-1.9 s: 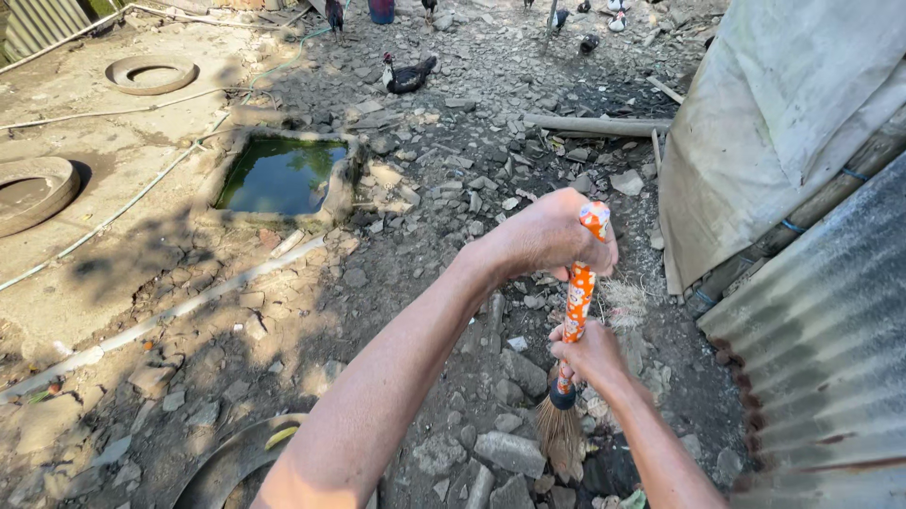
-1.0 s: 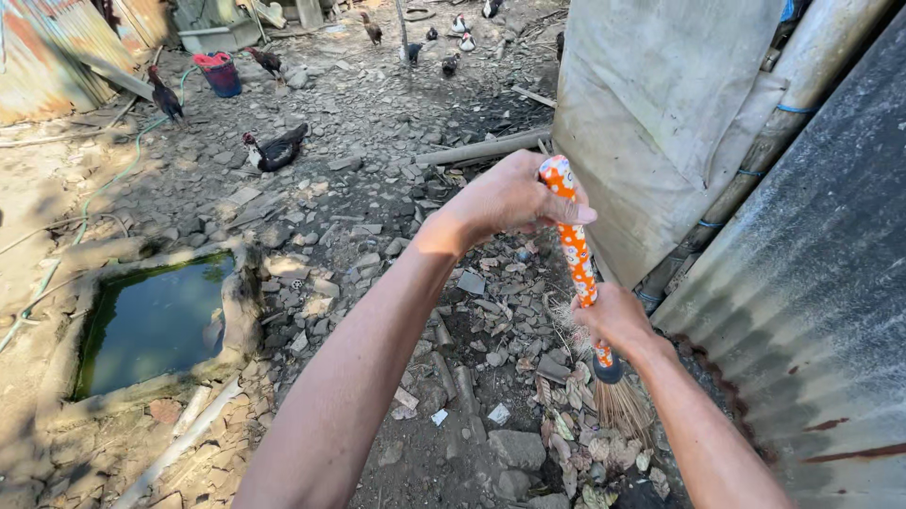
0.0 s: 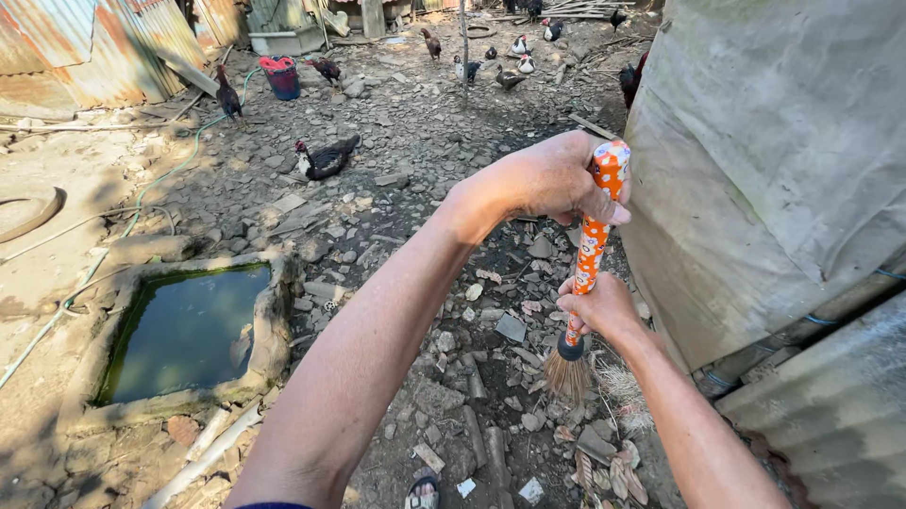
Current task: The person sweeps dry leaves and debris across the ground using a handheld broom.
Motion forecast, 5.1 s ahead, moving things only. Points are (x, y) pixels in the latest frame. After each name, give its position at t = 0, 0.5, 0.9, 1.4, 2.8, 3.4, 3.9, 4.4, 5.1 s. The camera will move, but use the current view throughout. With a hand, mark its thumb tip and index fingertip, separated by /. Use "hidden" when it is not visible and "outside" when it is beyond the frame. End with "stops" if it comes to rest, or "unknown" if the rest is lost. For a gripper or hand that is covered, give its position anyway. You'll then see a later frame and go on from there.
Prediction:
straw broom with orange floral handle: (582, 290) (486, 224) (481, 198) (489, 204) (509, 176) (530, 211) (515, 250) (591, 245) (595, 300)
pile of dry leaves: (602, 467) (602, 467) hidden hidden hidden (495, 239) (542, 281) (552, 287) (588, 351)
left hand: (628, 223)/(618, 207) (497, 176)/(496, 172) (494, 152)/(484, 151) (496, 183)/(498, 180) (512, 126)/(510, 130) (532, 142)/(532, 148) (560, 242)/(561, 235) (581, 170)/(580, 174) (586, 254)/(594, 252)
right hand: (564, 303)/(565, 297) (484, 248)/(486, 246) (479, 223)/(482, 224) (476, 233)/(481, 218) (503, 202)/(516, 211) (530, 233)/(540, 244) (516, 277)/(519, 287) (589, 276)/(609, 285) (588, 325)/(607, 337)

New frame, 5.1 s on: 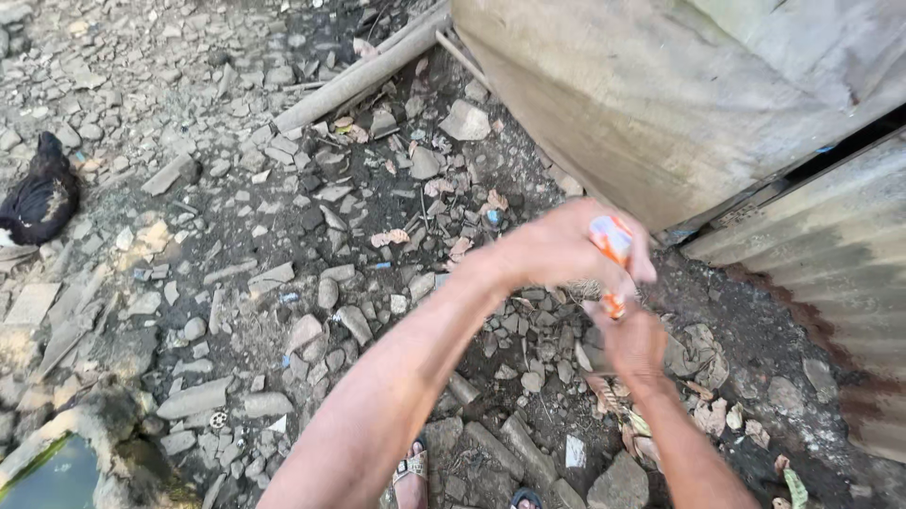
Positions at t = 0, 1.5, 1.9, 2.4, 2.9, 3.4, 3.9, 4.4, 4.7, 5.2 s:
straw broom with orange floral handle: (613, 301) (602, 319) (742, 356) (783, 423) outside outside outside outside outside outside
pile of dry leaves: (679, 424) (770, 480) (708, 483) outside outside outside outside outside outside outside
left hand: (622, 292)/(634, 280) (780, 379)/(773, 352) (775, 331)/(779, 322) outside outside unknown
right hand: (587, 305)/(612, 302) (590, 305)/(599, 305) (700, 349)/(720, 340) (675, 395)/(682, 391) outside outside outside outside (855, 493)/(858, 490) outside

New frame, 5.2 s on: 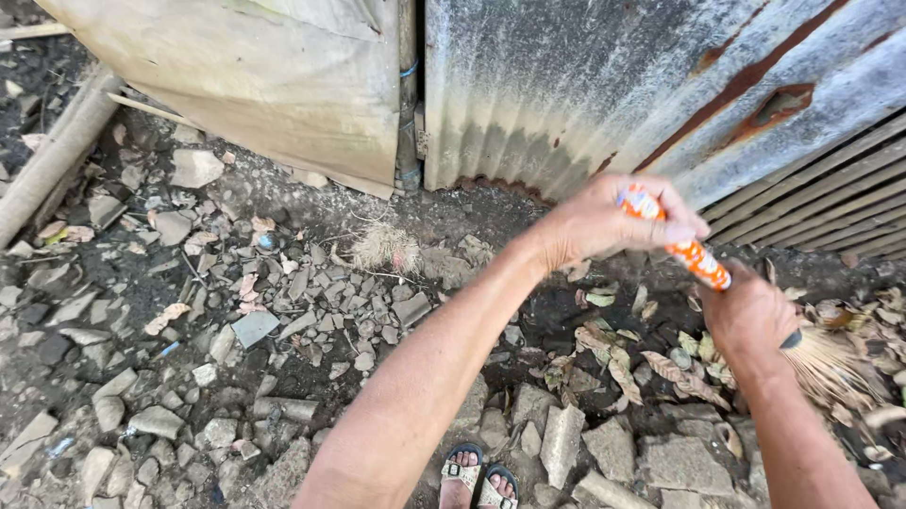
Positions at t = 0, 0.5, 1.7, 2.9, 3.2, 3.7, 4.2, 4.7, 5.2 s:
straw broom with orange floral handle: (719, 279) (541, 311) (699, 391) (822, 352) (796, 349) (827, 349) (736, 329) (869, 335) (867, 374)
pile of dry leaves: (722, 361) (731, 358) (885, 371) outside outside (905, 400) (901, 390) outside outside
left hand: (685, 241)/(687, 236) (706, 337)/(685, 321) (842, 446)/(810, 414) outside outside outside outside/(853, 336) outside outside
right hand: (705, 284)/(724, 264) (524, 303)/(536, 291) (646, 384)/(655, 367) (761, 319)/(749, 310) (722, 334)/(713, 316) (768, 311)/(788, 289) (652, 321)/(656, 314) (740, 318)/(741, 311) (805, 366)/(817, 338)

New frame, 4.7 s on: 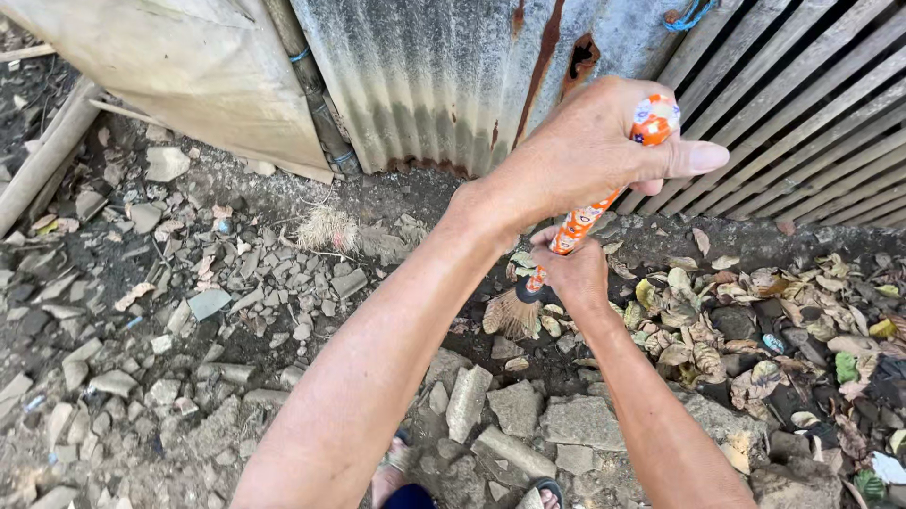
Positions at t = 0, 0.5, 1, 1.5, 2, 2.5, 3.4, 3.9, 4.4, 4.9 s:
straw broom with orange floral handle: (566, 240) (664, 303) (755, 241) (576, 240) (834, 255) (818, 260) outside (694, 316) (739, 258) (721, 285)
pile of dry leaves: (736, 325) (794, 314) (759, 302) (788, 304) (850, 298) outside outside outside outside (901, 349)
left hand: (738, 163)/(666, 175) (716, 320)/(698, 306) (849, 151)/(807, 163) (707, 281)/(703, 250) (845, 182)/(836, 186) outside outside (874, 305)/(823, 299) outside (859, 264)/(801, 258)
right hand: (536, 251)/(537, 245) (642, 308)/(660, 282) (719, 263)/(723, 251) (553, 267)/(555, 268) (794, 276)/(808, 257) (722, 279)/(718, 274) (876, 272)/(878, 267) (626, 332)/(630, 306) (668, 264)/(676, 245) (670, 295)/(670, 300)

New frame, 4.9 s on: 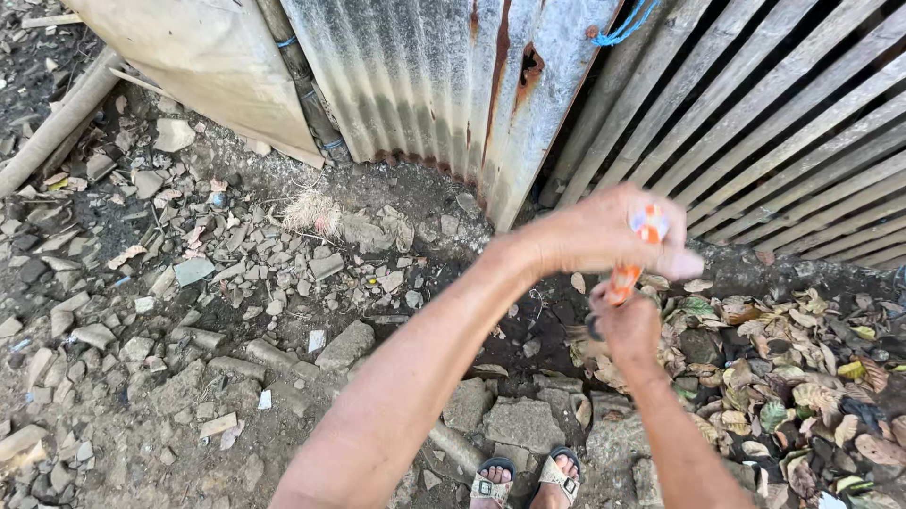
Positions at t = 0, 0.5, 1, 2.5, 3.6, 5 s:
straw broom with orange floral handle: (619, 293) (634, 317) (810, 306) outside outside outside
pile of dry leaves: (757, 368) (774, 381) (905, 400) outside outside outside
left hand: (689, 275)/(654, 267) (807, 342)/(766, 317) outside outside outside outside
right hand: (595, 302)/(595, 306) (575, 314)/(581, 306) (733, 300)/(732, 294) (835, 288)/(821, 281) outside (813, 344)/(803, 343)

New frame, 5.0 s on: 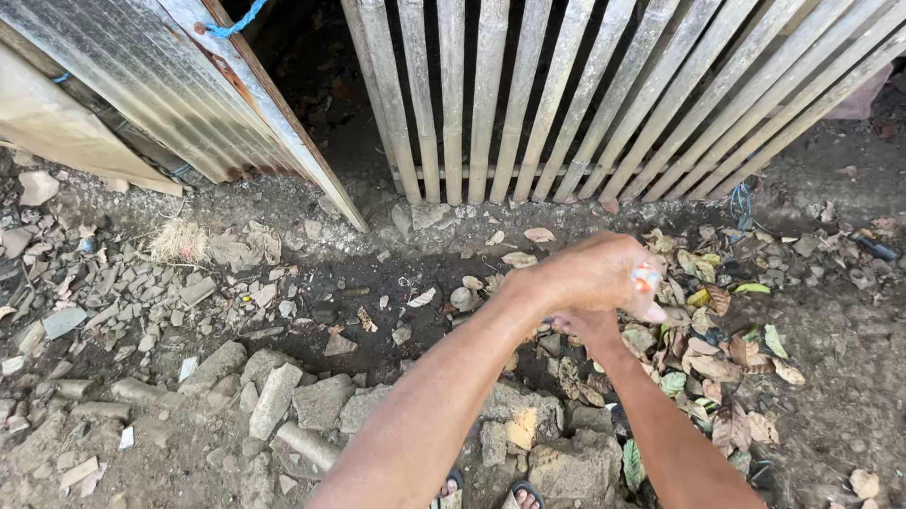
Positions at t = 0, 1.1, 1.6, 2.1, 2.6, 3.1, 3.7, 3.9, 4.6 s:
straw broom with orange floral handle: (595, 308) (626, 301) (503, 336) (661, 330) (620, 355) outside outside outside outside
pile of dry leaves: (672, 332) (612, 367) (621, 351) (604, 376) (682, 356) (754, 345) stops
left hand: (663, 323)/(640, 301) (624, 239)/(610, 243) (612, 370)/(580, 349) (675, 310)/(652, 305) (819, 457)/(772, 405) outside outside outside outside
right hand: (552, 283)/(553, 283) (608, 303)/(641, 295) (507, 335)/(513, 322) (642, 332)/(669, 322) (591, 349)/(598, 337) (850, 474)/(875, 468) outside outside outside

